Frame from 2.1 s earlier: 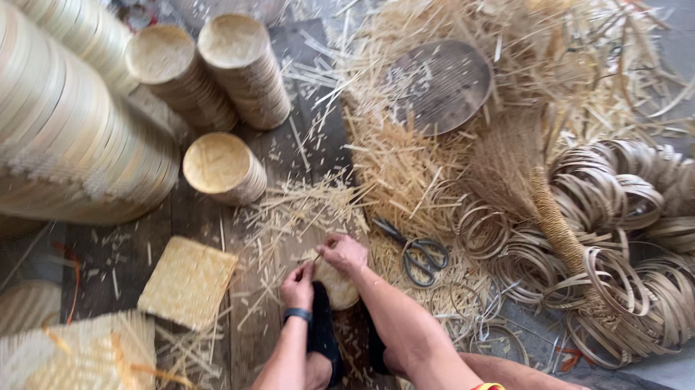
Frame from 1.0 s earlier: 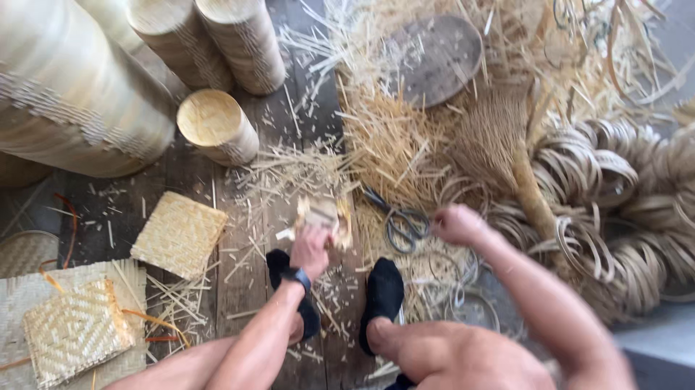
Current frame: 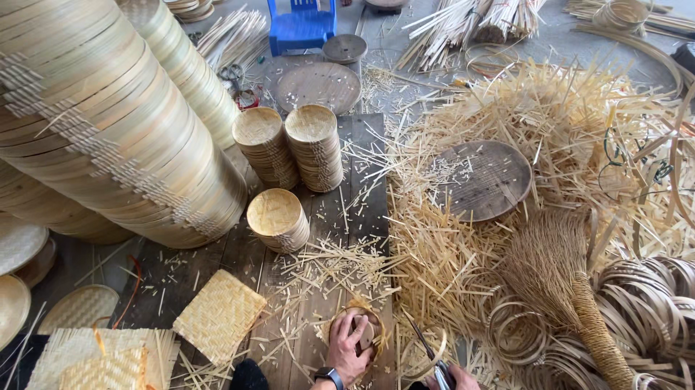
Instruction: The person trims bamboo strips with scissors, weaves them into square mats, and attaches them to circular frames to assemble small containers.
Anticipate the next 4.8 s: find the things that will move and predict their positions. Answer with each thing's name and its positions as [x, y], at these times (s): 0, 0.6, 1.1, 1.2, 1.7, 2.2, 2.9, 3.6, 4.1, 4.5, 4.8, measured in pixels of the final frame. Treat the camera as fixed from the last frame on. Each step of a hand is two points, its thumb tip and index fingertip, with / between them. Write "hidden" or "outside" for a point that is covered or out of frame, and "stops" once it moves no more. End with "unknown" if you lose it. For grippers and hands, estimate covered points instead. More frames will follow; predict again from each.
large metal scissors: [433, 360] [428, 388] [406, 350] [413, 346] outside [447, 369] [416, 345] [411, 339] [409, 341] [405, 337] [413, 341]
round wooden mold: [357, 329] [353, 340] [360, 325] [362, 325] [370, 326] [369, 327] [365, 335] [367, 340] [366, 336] [367, 337] [360, 336]
loose narrow bamboo ring: [424, 352] [412, 376] [397, 343] [403, 346] outside hidden hidden hidden hidden hidden hidden
left hand: [370, 351]/[368, 313] [374, 355]/[339, 327] [374, 340]/[348, 308] [374, 343]/[350, 308] [385, 345]/[357, 308] [381, 346]/[355, 313] [380, 351]/[365, 316] [378, 356]/[363, 317] [374, 360]/[376, 324] [375, 358]/[379, 326] [377, 355]/[362, 318]
right hand: [423, 372]/[438, 366] outside [402, 358]/[426, 365] [416, 358]/[434, 365] outside [439, 384]/[464, 374] [423, 352]/[437, 342] [416, 349]/[435, 335] [419, 348]/[434, 340] [413, 349]/[431, 336] [419, 351]/[439, 341]

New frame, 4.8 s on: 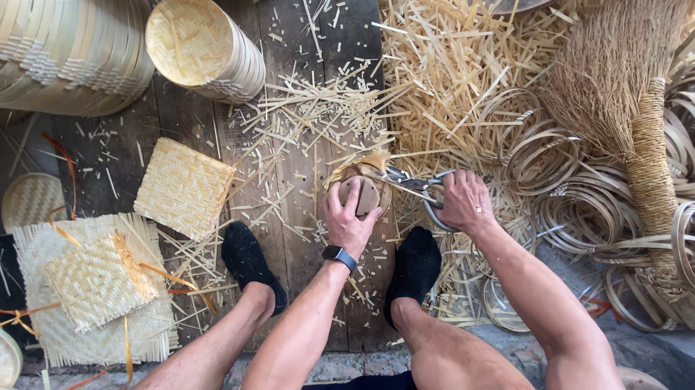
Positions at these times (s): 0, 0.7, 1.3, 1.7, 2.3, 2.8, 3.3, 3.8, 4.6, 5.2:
large metal scissors: [424, 188] [423, 193] [430, 190] [424, 189] [422, 190] [440, 178] [455, 182] stops
round wooden mold: [359, 195] [362, 195] [360, 194] [360, 194] [362, 197] [361, 201] [368, 203] [368, 203] [364, 197] [374, 203]
small round woven bamboo tray: [361, 190] [362, 189] [360, 190] [360, 191] [362, 193] [362, 199] [370, 201] [368, 201] [365, 202] [376, 191]
left hand: [381, 211]/[360, 177] [382, 210]/[367, 177] [375, 215]/[363, 176] [377, 211]/[361, 175] [376, 217]/[378, 186] [371, 212]/[368, 182] [367, 178]/[363, 171] [337, 183]/[334, 181] [346, 213]/[353, 211] [352, 200]/[348, 187]
right hand: [429, 198]/[454, 184] [427, 205]/[449, 193] [444, 200]/[459, 187] [439, 194]/[453, 185] [438, 201]/[454, 190] [446, 194]/[466, 195] [390, 193]/[394, 189] [392, 206]/[394, 201] [385, 210]/[385, 216] [367, 219]/[395, 181]

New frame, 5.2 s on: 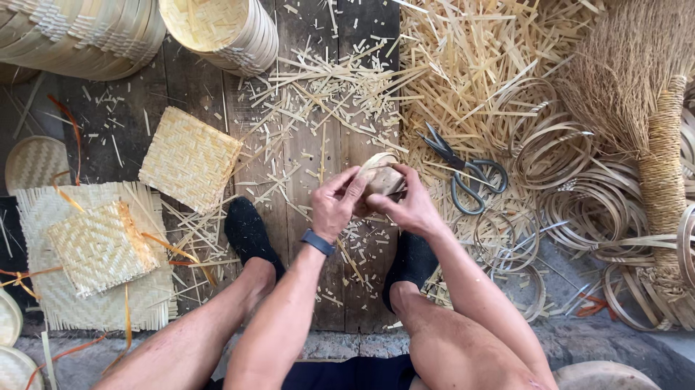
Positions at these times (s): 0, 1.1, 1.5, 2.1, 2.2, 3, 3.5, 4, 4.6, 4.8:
round wooden mold: [379, 184] [404, 200] [390, 214] [389, 214] [389, 216] [380, 205] [354, 191] [353, 194] [357, 194] hidden
small round woven bamboo tray: [381, 173] [327, 170] [326, 163] [348, 137] [304, 71] [199, 10] [199, 10] [199, 10] [199, 10] hidden
square woven bamboo mat: [190, 158] [190, 158] [190, 158] [190, 158] [190, 158] [190, 158] [190, 158] [191, 161] [220, 133] [359, 190]
left hand: [356, 180]/[353, 167] [287, 142]/[299, 153] [351, 188]/[349, 175] [324, 170]/[338, 160] [288, 121]/[306, 110] [271, 99]/[268, 88] [273, 169]/[265, 147] [165, 163]/[170, 166] [247, 170]/[253, 180] [360, 235]/[362, 223]
right hand: [370, 200]/[400, 164] [415, 201]/[407, 192] [394, 220]/[399, 208] [395, 219]/[397, 203] [396, 219]/[398, 204] [398, 203]/[385, 191] [386, 178]/[385, 189] [380, 189]/[380, 188] [414, 189]/[406, 189] [391, 195]/[394, 190]

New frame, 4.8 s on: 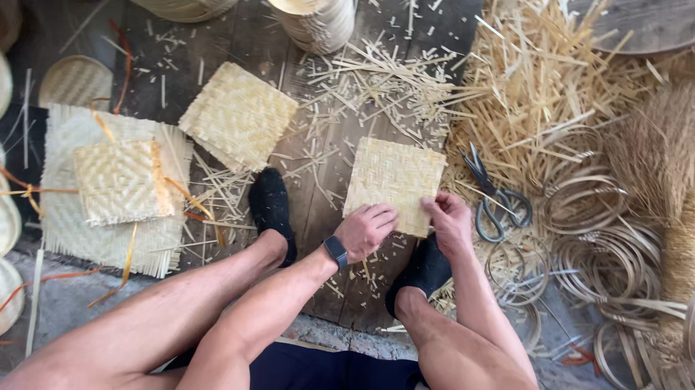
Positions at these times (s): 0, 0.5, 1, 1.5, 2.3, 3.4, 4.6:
straw hand broom: [668, 190] [668, 190] [668, 190] [668, 190] [668, 190] [668, 190] outside
left hand: [392, 228]/[398, 217] [362, 188]/[355, 185] [365, 194]/[359, 196] [365, 192]/[355, 189] [362, 191]/[354, 179] [364, 186]/[356, 177] [365, 185]/[354, 177]
right hand: [426, 198]/[428, 194] [419, 201]/[424, 199] [393, 222]/[393, 197] [389, 225]/[391, 199] [557, 266]/[576, 265] [565, 340]/[554, 348] outside

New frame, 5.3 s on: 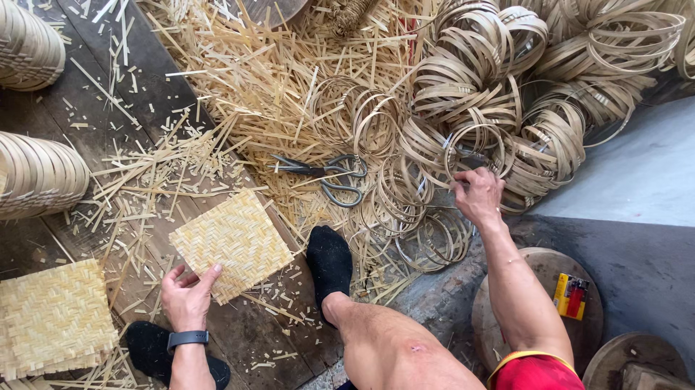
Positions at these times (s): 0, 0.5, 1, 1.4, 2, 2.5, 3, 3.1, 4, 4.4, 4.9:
thin bamboo ring: hidden hidden hidden hidden hidden [396, 196] [385, 221] [374, 218] [338, 229] [305, 268] [261, 256]
bunch of small bamboo rings: [426, 149] [426, 149] [426, 149] [426, 149] [426, 149] [425, 150] [398, 195] [381, 207] [356, 231] [338, 235] [374, 218]
wide bamboo hoop: [478, 153] [448, 149] [455, 218] [465, 213] [457, 221] [423, 196] [463, 215] [528, 203] [519, 114] stops
left hand: [218, 268]/[180, 267] [208, 275]/[155, 280] [181, 282]/[130, 290] [179, 284]/[130, 292] [169, 284]/[122, 293] [369, 227]/[364, 211] [340, 213]/[351, 217] [334, 212]/[345, 215] [284, 224]/[304, 224] [264, 243]/[273, 243] [208, 247]/[218, 240]
right hand: [453, 183]/[456, 178] [456, 175]/[456, 171] [449, 235]/[452, 229] [445, 207]/[451, 200] [420, 221]/[426, 205] [414, 228]/[417, 224] [497, 221]/[488, 224] [566, 215]/[557, 220] [370, 203]/[369, 194] [307, 249]/[312, 220] [356, 248]/[361, 231]

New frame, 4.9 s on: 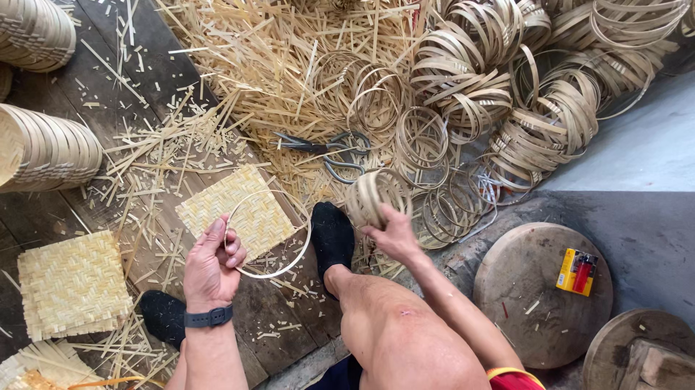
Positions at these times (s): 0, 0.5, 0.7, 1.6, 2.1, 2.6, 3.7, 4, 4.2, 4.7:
thin bamboo ring: [267, 234] [263, 236] [260, 224] [264, 284] [183, 240] [219, 239] [246, 225] stops
bunch of small bamboo rings: [379, 199] [429, 169] [425, 171] [419, 175] stops
left hand: [216, 224]/[226, 218] [212, 229]/[221, 223] [224, 227]/[234, 219] [137, 225]/[188, 266] [82, 251]/[123, 239] [157, 221]/[175, 231] [218, 240]/[211, 239] stops
right hand: [362, 229]/[367, 212] [427, 181]/[429, 171] [427, 180]/[434, 169] [206, 269]/[201, 260] [220, 169]/[209, 198] [224, 181]/[242, 203] [269, 203]/[269, 195] stops

